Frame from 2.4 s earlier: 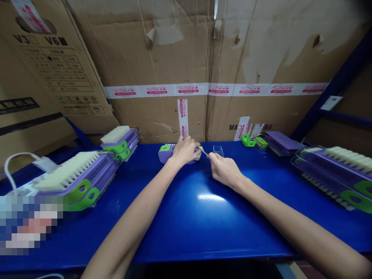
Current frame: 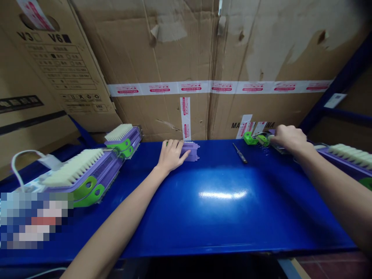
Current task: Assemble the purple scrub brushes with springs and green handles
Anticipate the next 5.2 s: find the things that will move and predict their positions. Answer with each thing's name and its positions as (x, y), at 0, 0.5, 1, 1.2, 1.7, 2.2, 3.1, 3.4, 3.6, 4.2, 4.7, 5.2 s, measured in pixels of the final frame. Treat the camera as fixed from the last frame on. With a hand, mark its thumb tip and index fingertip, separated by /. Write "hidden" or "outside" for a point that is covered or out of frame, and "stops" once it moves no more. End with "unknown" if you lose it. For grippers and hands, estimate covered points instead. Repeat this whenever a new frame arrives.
purple scrub brush with white bristles: (184, 152) (183, 152) (184, 151) (188, 150) (204, 154) (205, 155) (211, 156) (212, 155) (211, 155) (208, 155) (212, 146) (216, 147)
green U-shaped handle: hidden hidden hidden hidden (191, 159) (191, 158) (189, 158) (179, 154) (179, 152) (185, 156) stops
small flat green plate: hidden hidden hidden hidden hidden hidden hidden hidden hidden hidden (198, 136) (216, 141)
small metal springs: hidden hidden hidden hidden hidden hidden hidden hidden hidden hidden (174, 138) (190, 145)
left hand: (189, 151)/(184, 142) (190, 151)/(184, 142) (190, 151)/(184, 142) (194, 153)/(186, 142) (199, 162)/(193, 143) (200, 169)/(195, 143) (196, 167)/(193, 147) (184, 161)/(183, 151) (187, 160)/(182, 156) (193, 159)/(194, 156) (178, 139)/(172, 138) (192, 148)/(186, 145)

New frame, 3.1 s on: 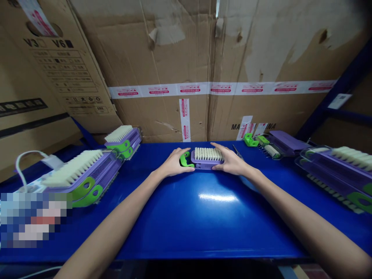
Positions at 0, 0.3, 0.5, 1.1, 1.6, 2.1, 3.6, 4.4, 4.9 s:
purple scrub brush with white bristles: (207, 158) (208, 158) (207, 157) (204, 157) (209, 148) stops
green U-shaped handle: (185, 160) (176, 156) (175, 154) (181, 158) stops
small flat green plate: hidden hidden hidden hidden (197, 137) (214, 142) (266, 141) hidden hidden
small metal springs: hidden hidden hidden hidden (172, 140) (188, 146) (180, 148) (196, 152) (242, 134)
left hand: (194, 169)/(192, 149) (183, 163)/(182, 153) (185, 162)/(180, 157) (191, 161)/(192, 157) (175, 140)/(170, 139) (190, 150)/(184, 147) (186, 145)/(185, 147) (196, 156)/(194, 151) (195, 159)/(195, 150)
right hand: (213, 167)/(209, 142) (214, 166)/(211, 143) (214, 165)/(212, 143) (209, 167)/(208, 143) (212, 156)/(216, 139) (214, 144)/(213, 139) (270, 148)/(272, 149) (203, 154)/(208, 137) (234, 136)/(237, 127)

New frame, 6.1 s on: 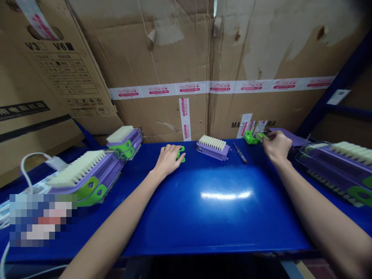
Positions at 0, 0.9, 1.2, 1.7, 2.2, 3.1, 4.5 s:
green U-shaped handle: (181, 153) (182, 155) (185, 154) (199, 155) (249, 141) hidden (247, 137)
left hand: (184, 154)/(182, 149) (188, 161)/(184, 146) (195, 163)/(187, 141) (208, 167)/(199, 145) (198, 163)/(194, 146) (196, 165)/(192, 153) (197, 165)/(193, 156)
right hand: (264, 137)/(267, 135) (261, 137)/(263, 138) (222, 143)/(220, 139) (201, 160)/(200, 146) (251, 151)/(253, 150) (225, 144)/(228, 134) (216, 148)/(218, 141)

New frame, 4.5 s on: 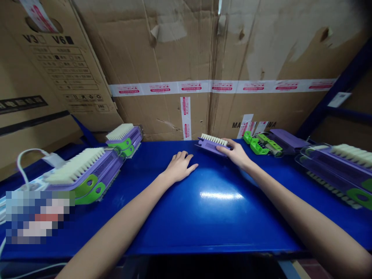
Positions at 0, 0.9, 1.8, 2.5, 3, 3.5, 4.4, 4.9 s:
purple scrub brush with white bristles: (213, 145) (220, 142) (217, 146) (217, 145) (272, 125) (287, 128) (291, 129) (291, 129)
purple scrub brush with green handle: (343, 165) (343, 165) (343, 165) (343, 165) (343, 165) (343, 165) (343, 165) (320, 155)
clear plastic cap: hidden hidden hidden hidden hidden hidden (305, 157) (290, 149)
right hand: (217, 148)/(218, 141) (232, 136)/(223, 142) (220, 153)/(221, 140) (214, 148)/(216, 132) (261, 122)/(274, 112) (279, 127)/(292, 122) unknown

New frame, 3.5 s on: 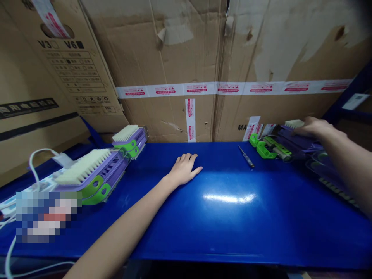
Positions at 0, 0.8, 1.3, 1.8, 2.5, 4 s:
purple scrub brush with white bristles: (299, 133) (308, 135) stops
purple scrub brush with green handle: (343, 167) (343, 167) (329, 160) (323, 157) (199, 167) (186, 156)
clear plastic cap: hidden (317, 163) (301, 154) (287, 147) (193, 179) (219, 155)
small white brush head with green base: hidden hidden hidden (290, 143) (194, 176) (205, 159)
left hand: (201, 167)/(197, 155) (201, 167)/(197, 155) (201, 167)/(197, 155) (201, 167)/(197, 156) (185, 156)/(189, 144) (199, 167)/(197, 144)

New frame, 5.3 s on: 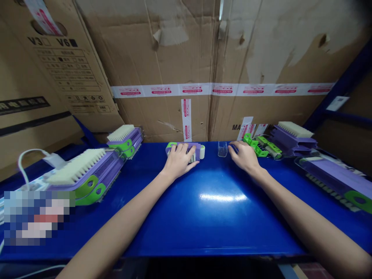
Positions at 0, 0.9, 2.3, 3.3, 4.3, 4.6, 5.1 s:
small screwdriver: hidden (220, 153) (211, 156) hidden (216, 164) stops
small white brush head with green base: (202, 153) (202, 152) (203, 149) (209, 146) (219, 141) (221, 141) (223, 141)
left hand: (198, 161)/(194, 147) (204, 150)/(203, 145) (205, 150)/(207, 147) (214, 141)/(210, 139) (197, 152)/(191, 146) stops
right hand: (229, 147)/(228, 146) (222, 155)/(215, 152) (216, 164)/(209, 155) (210, 151)/(212, 138) (216, 146)/(219, 138) (218, 144)/(221, 138) (225, 146)/(223, 138)

